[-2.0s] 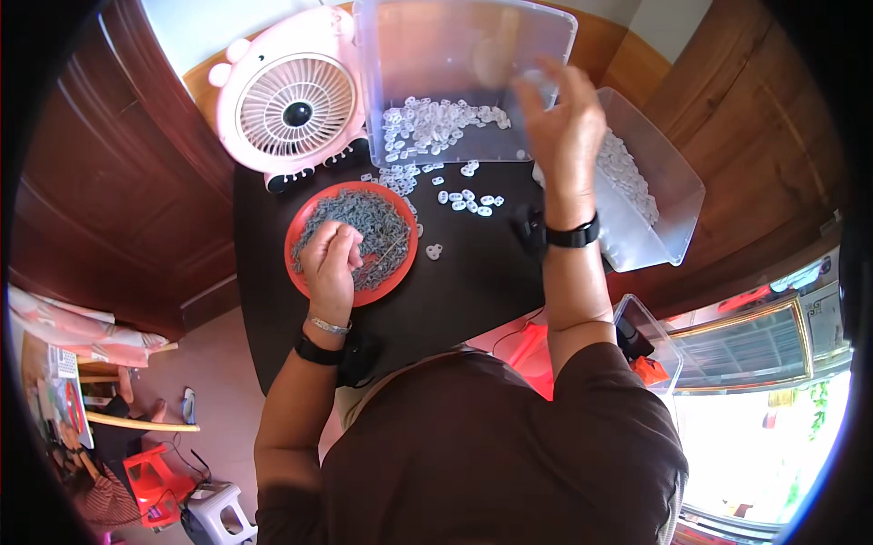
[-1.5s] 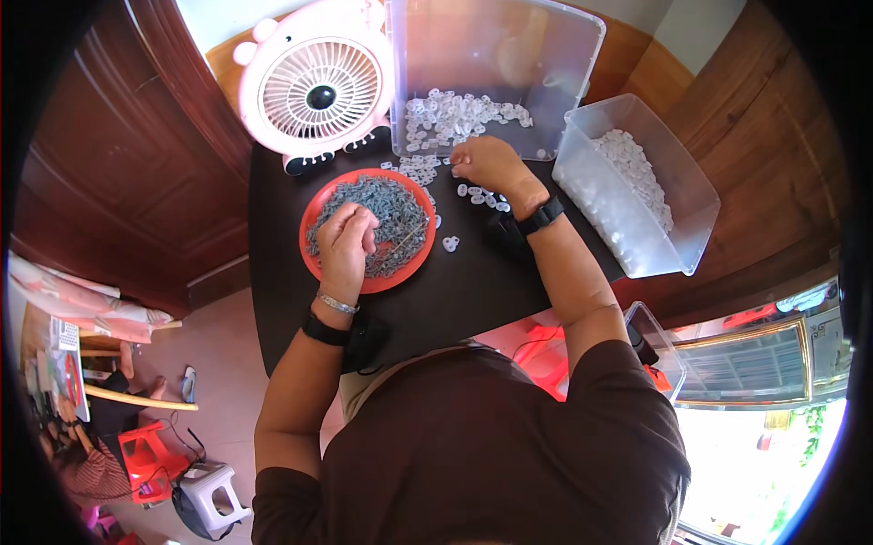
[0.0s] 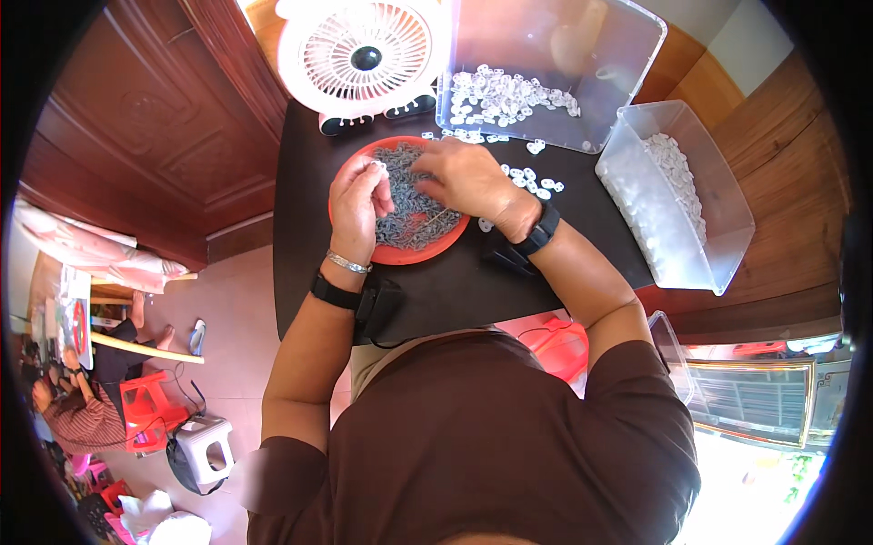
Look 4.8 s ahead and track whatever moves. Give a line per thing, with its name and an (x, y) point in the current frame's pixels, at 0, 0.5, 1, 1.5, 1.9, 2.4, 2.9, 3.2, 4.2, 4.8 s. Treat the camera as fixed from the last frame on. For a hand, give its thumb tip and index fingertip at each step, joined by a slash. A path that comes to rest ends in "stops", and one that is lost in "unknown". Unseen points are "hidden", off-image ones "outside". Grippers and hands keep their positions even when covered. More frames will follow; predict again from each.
small clear plastic housing: (381, 166) (380, 169) (381, 169) (400, 174) (406, 178) stops
left hand: (377, 164)/(385, 179) (377, 172)/(386, 178) (381, 169)/(384, 179) (395, 174)/(399, 181) (405, 181)/(408, 193) (408, 184)/(413, 196) (409, 187)/(413, 198) (407, 183)/(408, 196) stops
right hand: (427, 182)/(420, 168) (424, 187)/(426, 182) (417, 189)/(418, 183) (416, 160)/(415, 166) (413, 158)/(415, 170) (409, 166)/(414, 181) (409, 176)/(415, 181) (414, 159)/(413, 171) (410, 175)/(418, 178) (514, 125)/(518, 124)

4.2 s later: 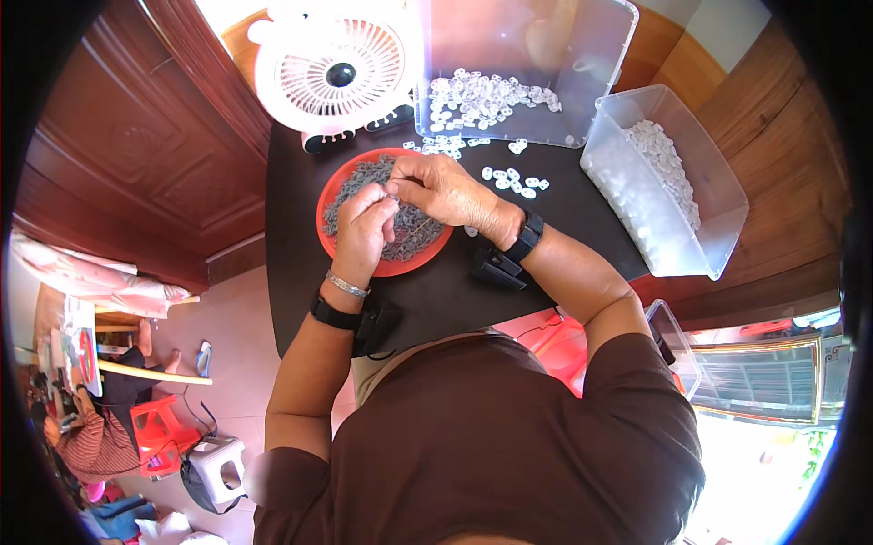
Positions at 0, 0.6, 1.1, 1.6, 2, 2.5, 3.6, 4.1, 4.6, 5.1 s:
clear oval plastic cap: (487, 173) (487, 173) (457, 171) (423, 170) (406, 182) (404, 182) (402, 185) (396, 189) stops
right hand: (392, 187)/(400, 189) (492, 127)/(497, 125) (487, 180)/(491, 168) (430, 168)/(425, 162) (417, 179)/(410, 174) (414, 180)/(408, 175) (410, 184)/(406, 178) (405, 199)/(396, 185) (404, 206)/(399, 185) (400, 208)/(395, 184)

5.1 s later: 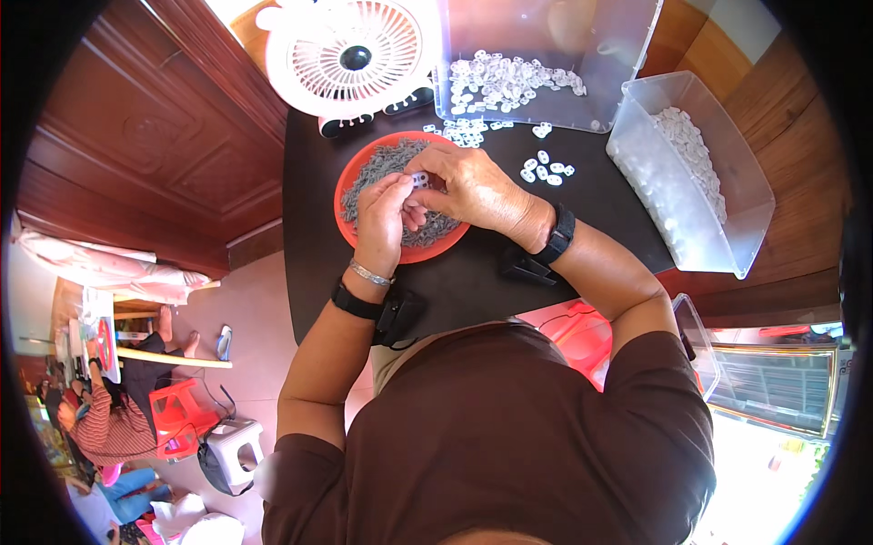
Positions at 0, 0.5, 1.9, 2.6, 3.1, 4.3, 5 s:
clear oval plastic cap: (420, 178) (416, 183) (407, 179) (403, 186) hidden hidden hidden
left hand: (407, 178)/(422, 186) (401, 179)/(417, 190) (395, 179)/(406, 181) (392, 180)/(404, 188) (398, 173)/(406, 181) (411, 181)/(416, 192) (412, 183)/(419, 193)
right hand: (420, 193)/(414, 169) (416, 201)/(412, 178) (413, 198)/(395, 162) (409, 203)/(405, 185) (589, 55)/(590, 45) (536, 123)/(539, 120) (527, 135)/(530, 130)

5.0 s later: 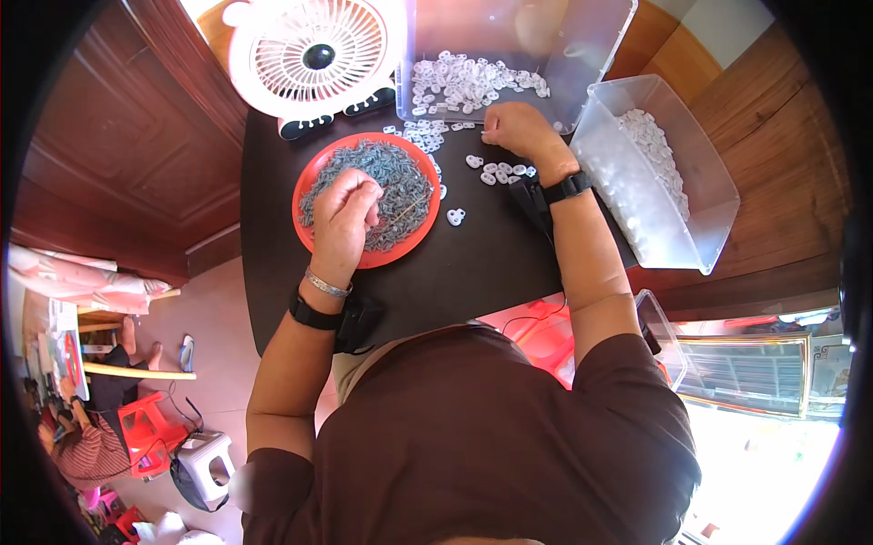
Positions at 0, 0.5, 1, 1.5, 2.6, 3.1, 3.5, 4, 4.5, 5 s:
small clear plastic housing: hidden (442, 136) (389, 190) (380, 181) (369, 183) (372, 183) (377, 185) (388, 195) (367, 182) (383, 187)
left hand: (372, 186)/(379, 196) (373, 187)/(381, 198) (382, 188)/(386, 201) (375, 186)/(388, 200) (362, 180)/(374, 197) (367, 183)/(377, 199) (375, 189)/(383, 201) (385, 201)/(387, 202) (366, 184)/(375, 198) (382, 192)/(384, 205)
right hand: (489, 136)/(492, 131) (448, 131)/(446, 137) (392, 183)/(393, 189) (386, 178)/(383, 175) (403, 202)/(402, 194) (392, 168)/(403, 180) (392, 173)/(387, 179) (391, 186)/(398, 191) (391, 179)/(387, 180) (399, 178)/(397, 177)

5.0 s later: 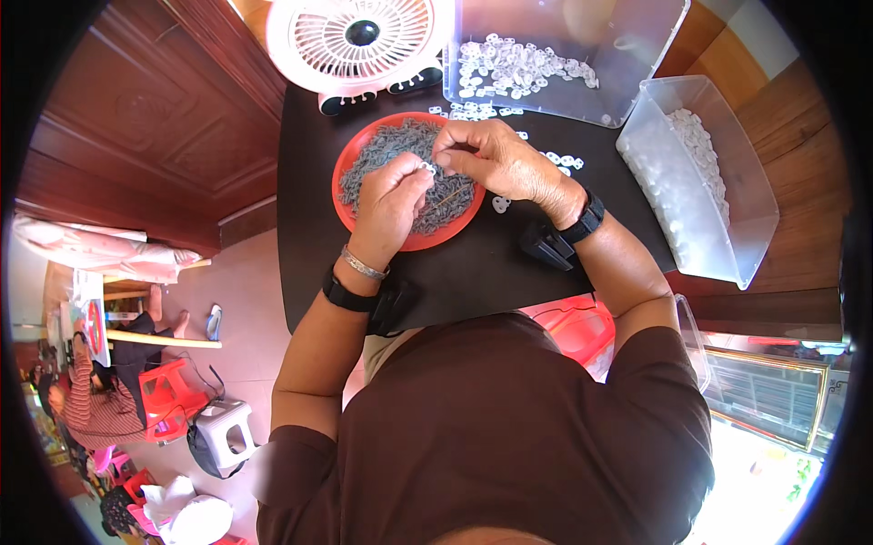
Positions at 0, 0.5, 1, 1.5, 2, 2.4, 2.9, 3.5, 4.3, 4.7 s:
clear oval plastic cap: hidden hidden hidden hidden hidden hidden hidden (517, 143) (465, 138) (426, 158)
right hand: (445, 160)/(443, 160) (444, 164)/(445, 163) (444, 164)/(444, 164) (442, 166)/(446, 166) (437, 158)/(449, 162) (522, 95)/(524, 96) (538, 161)/(541, 149) (524, 146)/(522, 137) (471, 138)/(457, 126) (438, 152)/(423, 142)

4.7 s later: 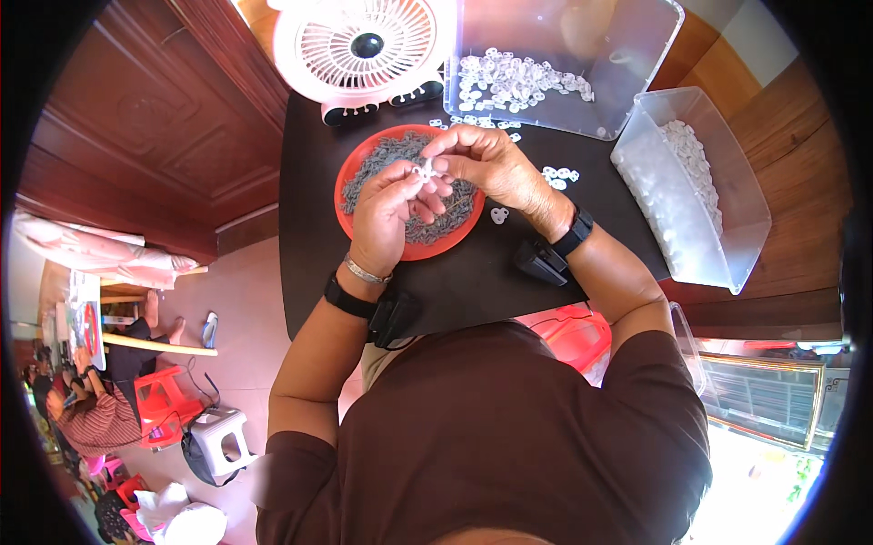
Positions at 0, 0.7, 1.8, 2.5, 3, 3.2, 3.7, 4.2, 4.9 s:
small clear plastic housing: (417, 172) (418, 174) (424, 178) (424, 179) (429, 183) (433, 183) (422, 185) hidden hidden
right hand: (439, 165)/(425, 155) (445, 153)/(440, 151) (439, 171)/(433, 163) (431, 195)/(424, 175) (427, 202)/(422, 177) (430, 204)/(425, 182) (425, 198)/(420, 181) (430, 198)/(434, 188) (648, 56)/(653, 45)

